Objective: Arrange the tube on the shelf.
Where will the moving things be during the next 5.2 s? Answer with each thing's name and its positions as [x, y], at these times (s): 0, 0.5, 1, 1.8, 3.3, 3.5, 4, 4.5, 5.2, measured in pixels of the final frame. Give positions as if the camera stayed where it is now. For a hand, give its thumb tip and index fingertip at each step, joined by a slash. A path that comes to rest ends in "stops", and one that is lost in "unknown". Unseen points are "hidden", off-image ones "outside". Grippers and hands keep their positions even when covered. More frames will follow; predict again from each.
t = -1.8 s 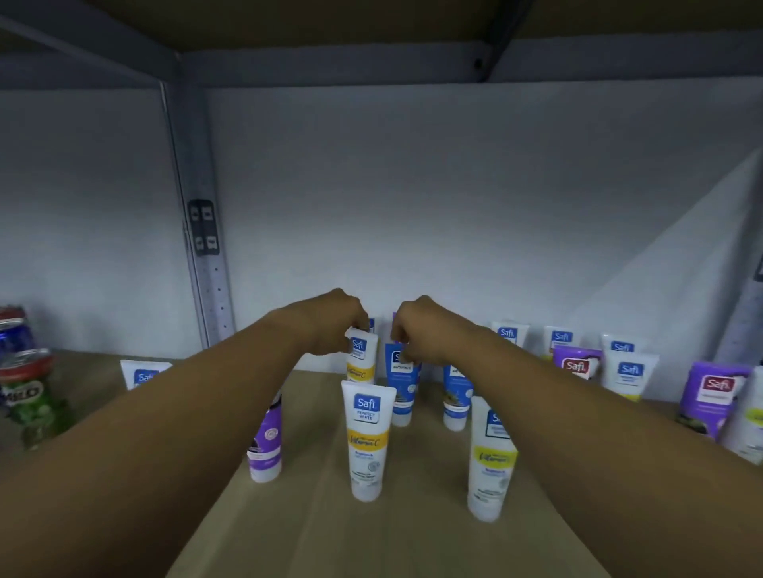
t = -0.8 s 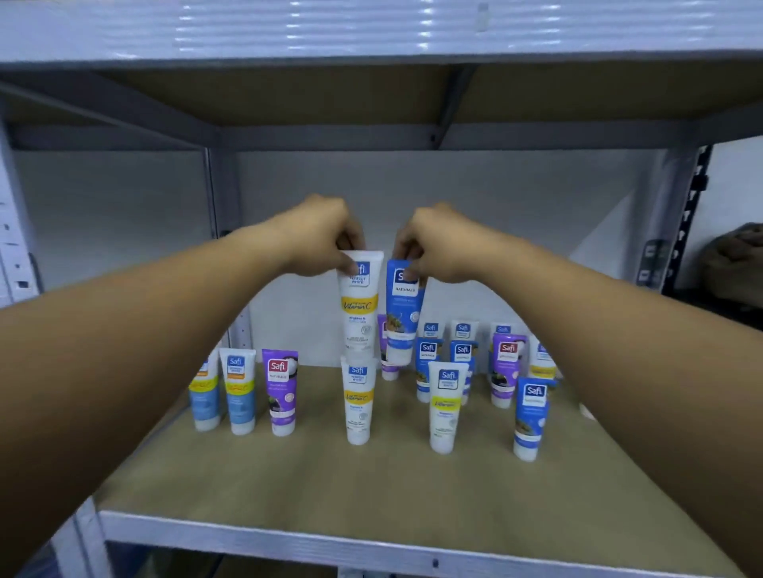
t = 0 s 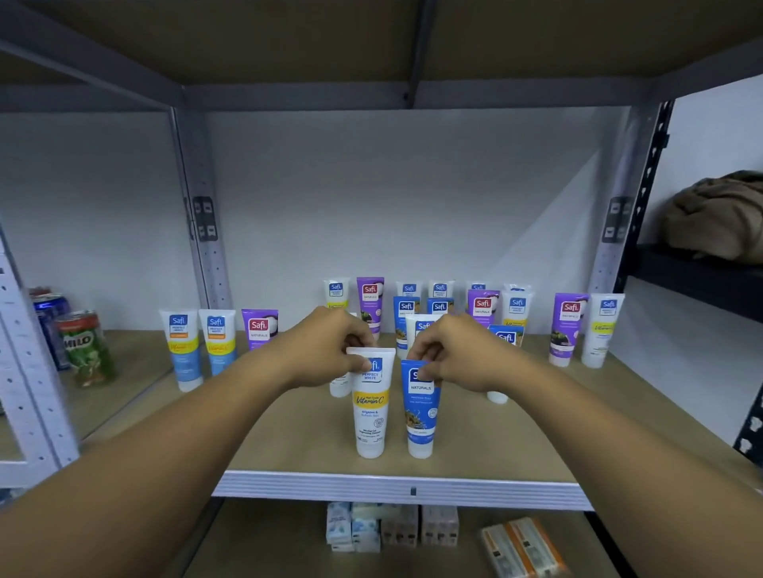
white Safi tube with orange band: [371, 402] [371, 398] [375, 372] [378, 353] [384, 348] stops
blue Safi Naturals tube: [420, 408] [423, 405] [418, 387] [416, 381] [551, 388] [556, 378] [542, 365] stops
left hand: [372, 364]/[375, 353] [382, 440]/[363, 414] [383, 404]/[377, 385] [384, 380]/[379, 364] [529, 487]/[523, 422] [529, 485]/[533, 416] [527, 484]/[535, 416] [525, 483]/[536, 416] [531, 480]/[535, 415]
right hand: [418, 373]/[410, 364] [409, 449]/[421, 414] [408, 428]/[416, 398] [406, 420]/[414, 386] [536, 427]/[541, 402] [543, 414]/[546, 389] [534, 398]/[535, 373] [531, 396]/[534, 371] [531, 395]/[536, 365]

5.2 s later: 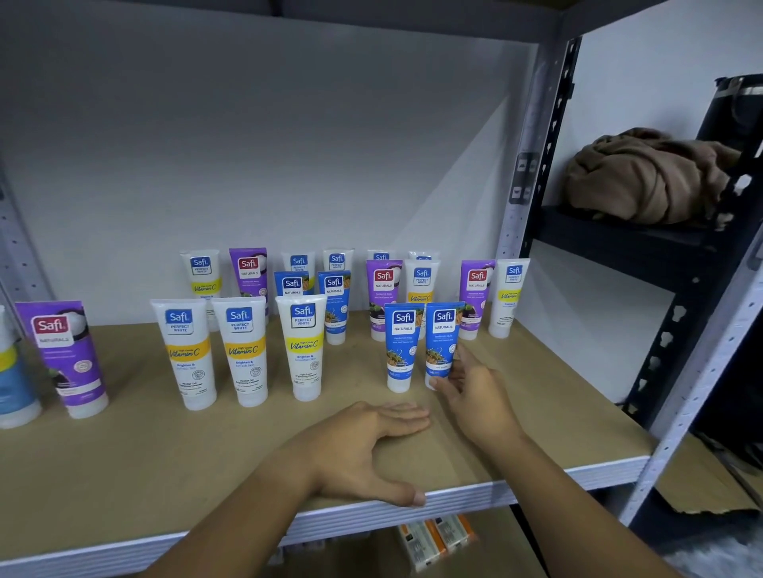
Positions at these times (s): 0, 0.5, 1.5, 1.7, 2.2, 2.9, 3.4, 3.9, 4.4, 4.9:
blue Safi Naturals tube: [291, 285] [291, 285] [289, 272] [287, 228] [301, 324] [320, 415] [327, 409] [385, 393] [408, 376] [405, 368]
blue Safi Naturals tube: [334, 306] [334, 306] [332, 275] [334, 233] [377, 332] [383, 420] [387, 414] [443, 393] [468, 390] [470, 390]
left hand: [426, 493]/[435, 406] [364, 299]/[373, 291] [290, 251]/[293, 241] [285, 207]/[285, 197] [306, 284]/[307, 269] [329, 376]/[330, 361] [338, 447]/[328, 412] [390, 430]/[390, 403] [413, 408]/[411, 390] [413, 397]/[409, 381]
right hand: [434, 380]/[440, 344] [481, 282]/[473, 259] [332, 253]/[327, 244] [336, 207]/[331, 199] [379, 290]/[367, 273] [380, 375]/[371, 359] [372, 473]/[387, 425] [431, 443]/[438, 406] [454, 436]/[462, 396] [454, 434]/[463, 395]

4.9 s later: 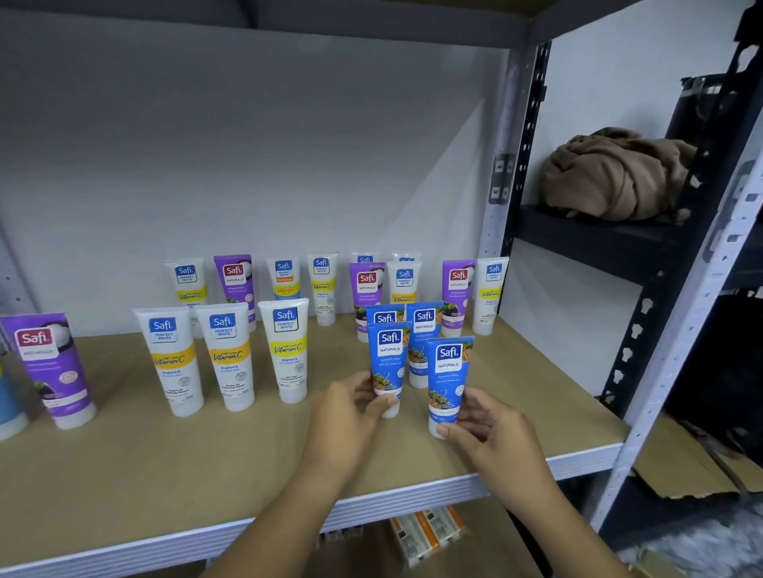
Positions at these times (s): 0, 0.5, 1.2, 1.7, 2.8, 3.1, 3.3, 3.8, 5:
blue Safi Naturals tube: [447, 386] [447, 385] [448, 385] [440, 374] [430, 360] stops
purple Safi Naturals tube: [367, 294] [367, 294] [367, 294] [367, 294] [367, 294] [367, 294] [367, 294] [367, 294] [319, 197]
white Safi tube with orange band: [403, 286] [403, 286] [403, 286] [403, 286] [403, 286] [403, 286] [403, 286] [403, 286] [378, 199]
left hand: [394, 395]/[391, 380] [394, 393]/[384, 379] [405, 416]/[388, 408] [426, 493]/[432, 437] [424, 491]/[431, 435] [424, 490]/[430, 435] [426, 490]/[431, 433] [365, 265]/[373, 249] [314, 150]/[309, 142]
right hand: [434, 430]/[443, 392] [435, 431]/[444, 392] [435, 431]/[447, 391] [432, 418]/[436, 382] [425, 398]/[434, 363] [424, 397]/[436, 362] [422, 398]/[439, 359] [464, 272]/[453, 252] [390, 151]/[370, 141]

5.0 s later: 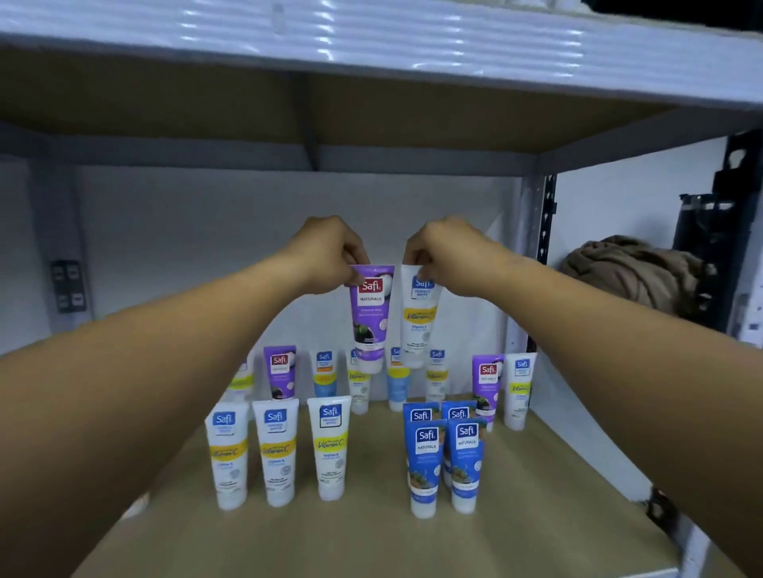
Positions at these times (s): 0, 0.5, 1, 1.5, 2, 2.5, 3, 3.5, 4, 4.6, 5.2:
purple Safi Naturals tube: [371, 317] [275, 514] [240, 550] [247, 536] [175, 534] [142, 496] [167, 463] [174, 454] stops
white Safi tube with orange band: [418, 315] [369, 483] [349, 524] [355, 517] [264, 509] [220, 492] [222, 493] [219, 495] [219, 494] [221, 491] [221, 480]
left hand: [366, 274]/[361, 267] [272, 442]/[281, 428] [238, 474]/[242, 463] outside/[252, 533] [193, 572]/[187, 538] [155, 528]/[151, 517] [176, 494]/[177, 475] [184, 483]/[184, 466] [183, 483]/[181, 464] outside/[181, 559] outside/[185, 558]
right hand: [428, 274]/[411, 266] [368, 430]/[353, 410] [344, 470]/[328, 451] outside/[347, 539] outside/[248, 530] [191, 555]/[203, 518] [192, 557]/[203, 521] [193, 556]/[203, 523] [194, 556]/[203, 518] [202, 556]/[209, 515] [203, 540]/[216, 509]

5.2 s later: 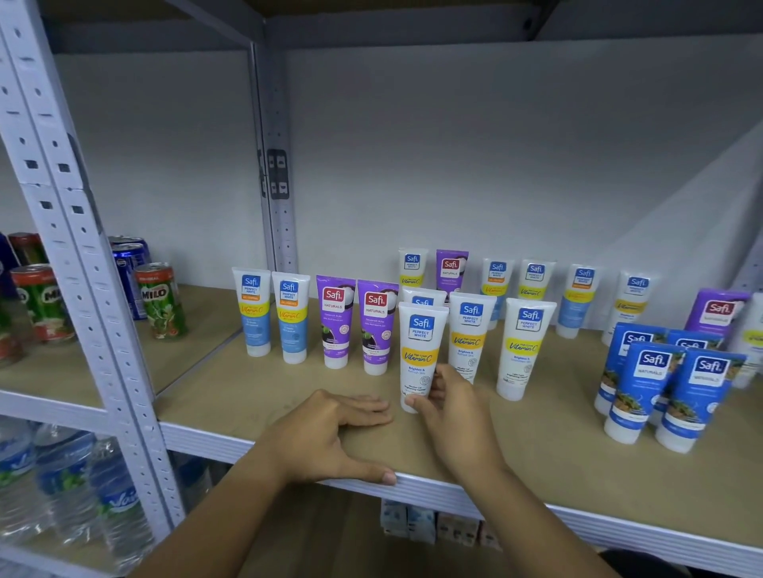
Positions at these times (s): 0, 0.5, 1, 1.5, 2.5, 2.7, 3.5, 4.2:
white Safi tube with yellow band: [411, 269] [411, 269] [411, 269] [411, 269] [413, 277] [414, 279] [476, 212] [479, 392]
purple Safi Naturals tube: [449, 272] [449, 272] [449, 272] [449, 272] [448, 284] [448, 283] [519, 214] [539, 404]
left hand: [394, 479]/[399, 407] [395, 479]/[399, 408] [395, 478]/[400, 406] [395, 481]/[400, 409] [412, 257]/[409, 243] [413, 260]/[412, 253] [469, 170]/[461, 163] [478, 345]/[480, 333]
right hand: [409, 398]/[418, 376] [407, 391]/[422, 374] [409, 392]/[423, 374] [405, 392]/[420, 377] [452, 262]/[452, 245] [452, 262]/[451, 254] [524, 160]/[528, 148] [547, 358]/[539, 345]

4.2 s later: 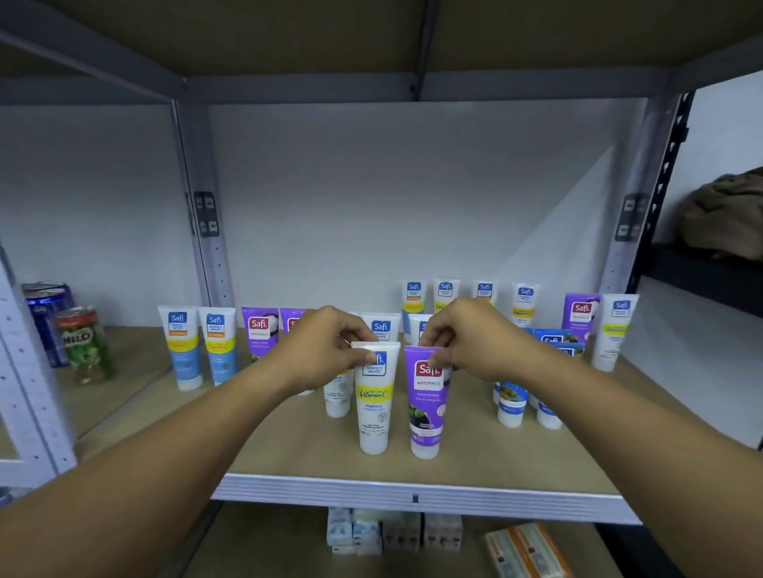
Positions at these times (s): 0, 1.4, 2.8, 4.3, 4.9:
white Safi tube with yellow band: [374, 396] [457, 378] [467, 357] [445, 355] [445, 355]
purple Safi Naturals tube: [427, 400] [504, 398] [511, 399] [271, 374] [262, 363]
left hand: [375, 357]/[377, 346] [460, 418]/[456, 390] [466, 390]/[469, 375] [214, 474]/[231, 418] [217, 472]/[230, 418]
right hand: [431, 361]/[424, 351] [495, 445]/[505, 410] [506, 444]/[517, 408] [255, 417]/[265, 389] [246, 401]/[263, 382]

